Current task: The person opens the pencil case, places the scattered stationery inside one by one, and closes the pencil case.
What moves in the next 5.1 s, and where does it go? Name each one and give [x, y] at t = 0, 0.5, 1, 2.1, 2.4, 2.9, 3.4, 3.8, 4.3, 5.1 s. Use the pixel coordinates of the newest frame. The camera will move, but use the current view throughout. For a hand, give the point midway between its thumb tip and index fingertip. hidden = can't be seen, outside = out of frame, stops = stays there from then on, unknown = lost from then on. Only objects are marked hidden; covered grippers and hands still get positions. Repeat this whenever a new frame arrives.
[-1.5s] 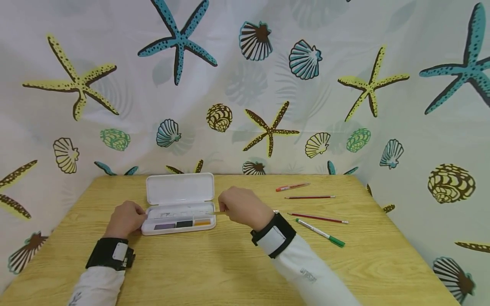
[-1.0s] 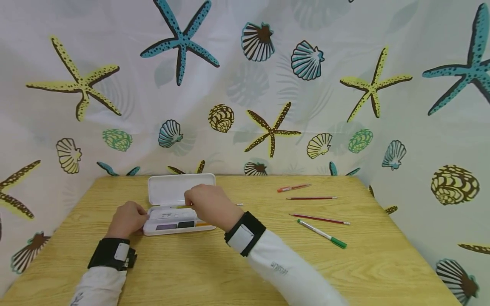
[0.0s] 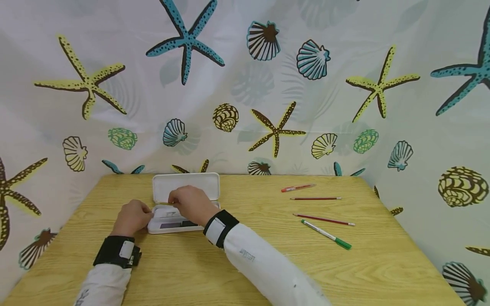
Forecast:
right hand: [177, 202] [177, 205] [178, 207] [174, 202] [172, 204] [190, 207] [228, 206] [264, 203] [295, 210] [318, 223]

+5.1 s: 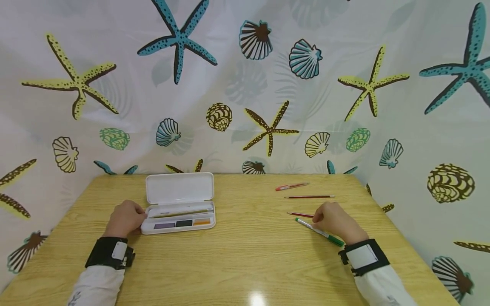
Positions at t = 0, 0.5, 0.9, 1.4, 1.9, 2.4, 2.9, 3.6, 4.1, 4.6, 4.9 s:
white marker with green cap: [319, 231] [319, 232] [319, 231] [319, 231] [317, 229] [311, 222] [302, 210] [278, 193] [256, 185] [236, 187] [225, 190]
right hand: [311, 221] [310, 225] [310, 226] [311, 226] [312, 224] [307, 218] [297, 207] [273, 192] [253, 185] [234, 187] [225, 188]

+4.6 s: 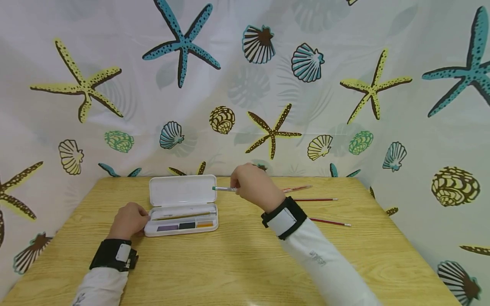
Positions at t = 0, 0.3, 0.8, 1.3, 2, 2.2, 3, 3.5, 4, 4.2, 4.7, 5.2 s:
white marker with green cap: [239, 190] [228, 192] [211, 197] [191, 203] [182, 207] [181, 208] [186, 210] stops
right hand: [237, 189] [228, 190] [211, 194] [193, 201] [184, 204] [182, 205] [186, 205] [184, 206] [186, 206] stops

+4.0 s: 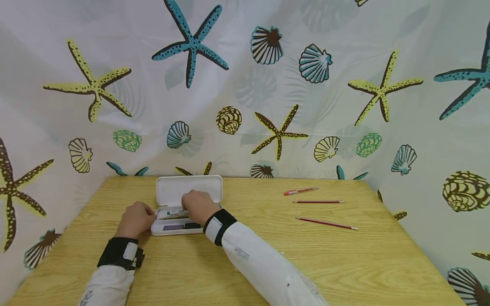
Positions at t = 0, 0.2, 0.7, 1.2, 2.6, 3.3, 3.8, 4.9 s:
right hand: [192, 206] [193, 206] [193, 206] [194, 205] [209, 186] [236, 187] [257, 190] [301, 197]

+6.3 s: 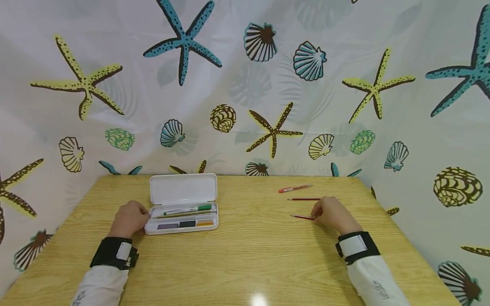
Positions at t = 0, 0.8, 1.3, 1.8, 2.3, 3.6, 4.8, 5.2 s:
red pencil with eraser: [321, 219] [321, 220] [322, 219] [320, 217] [316, 213] [281, 200] [243, 198] [232, 197]
right hand: [310, 216] [312, 217] [314, 215] [312, 212] [306, 208] [272, 197] [239, 196] [228, 195]

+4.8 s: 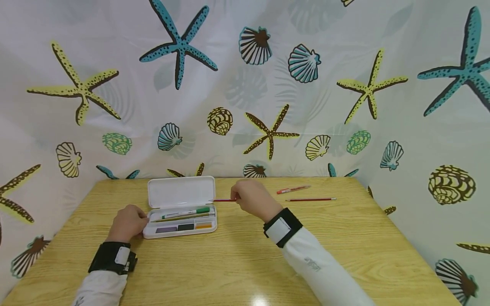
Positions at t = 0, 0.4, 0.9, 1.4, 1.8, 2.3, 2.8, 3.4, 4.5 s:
red pencil with eraser: [240, 200] [229, 199] [216, 201] [201, 202] [189, 204] [181, 208] [179, 211] [181, 213] [182, 218]
right hand: [237, 198] [226, 197] [215, 199] [201, 199] [190, 202] [182, 206] [179, 208] [183, 209] [182, 210]

